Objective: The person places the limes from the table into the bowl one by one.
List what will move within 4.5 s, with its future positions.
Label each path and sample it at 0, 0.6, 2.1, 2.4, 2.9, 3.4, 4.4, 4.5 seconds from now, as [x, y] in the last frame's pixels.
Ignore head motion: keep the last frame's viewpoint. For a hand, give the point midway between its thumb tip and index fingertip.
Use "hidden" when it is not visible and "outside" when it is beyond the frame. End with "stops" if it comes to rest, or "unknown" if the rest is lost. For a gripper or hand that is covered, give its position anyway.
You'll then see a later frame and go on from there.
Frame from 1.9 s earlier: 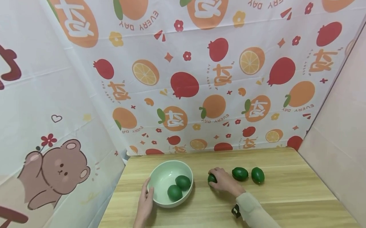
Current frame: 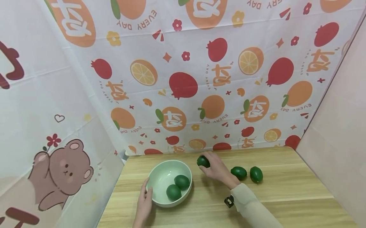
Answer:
green lime: [204, 162] [198, 157] [171, 178] [168, 183] [164, 189] [163, 191] [164, 196] [165, 196]
right hand: [190, 162] [184, 157] [156, 179] [153, 185] [151, 192] [151, 193] [152, 196] [152, 196]

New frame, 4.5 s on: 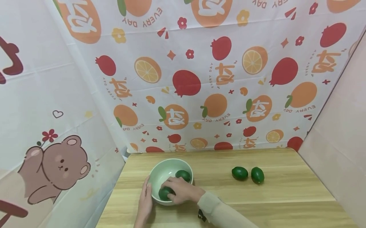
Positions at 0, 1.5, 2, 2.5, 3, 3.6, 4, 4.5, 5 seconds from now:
right hand: [154, 193] [155, 192] [157, 186] [166, 168] [183, 154] [203, 147] [211, 147] [217, 152] [220, 157]

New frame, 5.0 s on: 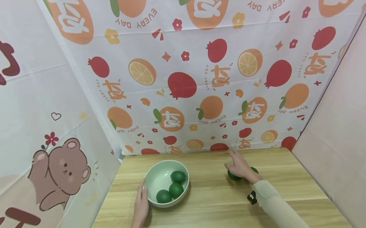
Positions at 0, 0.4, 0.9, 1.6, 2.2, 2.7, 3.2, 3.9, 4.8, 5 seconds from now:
green lime: [235, 174] [235, 174] [235, 174] [235, 172] [235, 172] [233, 172] [233, 172] [232, 172] [228, 168] [226, 167]
right hand: [216, 159] [217, 163] [217, 166] [218, 168] [219, 171] [218, 172] [218, 173] [218, 173] [214, 167] [213, 166]

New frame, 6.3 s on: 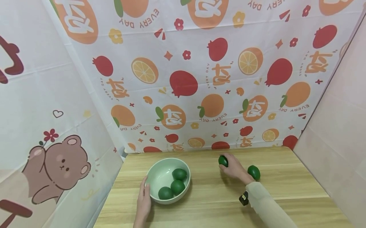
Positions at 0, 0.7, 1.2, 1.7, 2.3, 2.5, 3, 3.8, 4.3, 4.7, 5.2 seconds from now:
green lime: [224, 161] [222, 159] [220, 158] [215, 157] [205, 158] [202, 158] [194, 160] [184, 164] [176, 164] [172, 167] [169, 171]
right hand: [211, 160] [208, 157] [206, 157] [201, 156] [191, 157] [188, 157] [180, 158] [170, 164] [162, 164] [158, 167] [155, 170]

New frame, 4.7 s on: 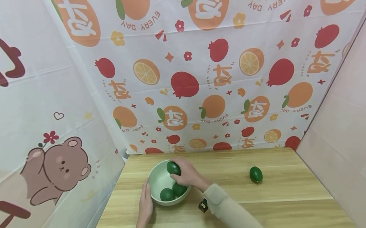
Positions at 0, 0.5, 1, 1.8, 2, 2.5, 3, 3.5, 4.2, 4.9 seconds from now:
green lime: [174, 169] [170, 173] [166, 178] [161, 183] [160, 185] [157, 187] [157, 187] [157, 189] [162, 184] [162, 186]
right hand: [160, 168] [156, 172] [152, 176] [148, 183] [146, 184] [144, 186] [144, 186] [144, 188] [146, 190] [148, 189]

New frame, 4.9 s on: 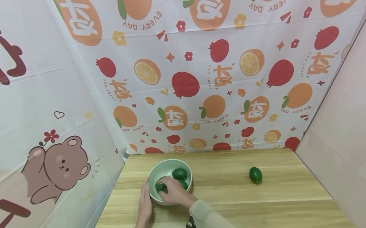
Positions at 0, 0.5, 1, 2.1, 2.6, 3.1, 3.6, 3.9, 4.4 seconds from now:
right hand: [148, 189] [151, 176] [162, 162] [203, 152] [217, 153] [227, 155] [236, 156] [239, 158] [240, 165]

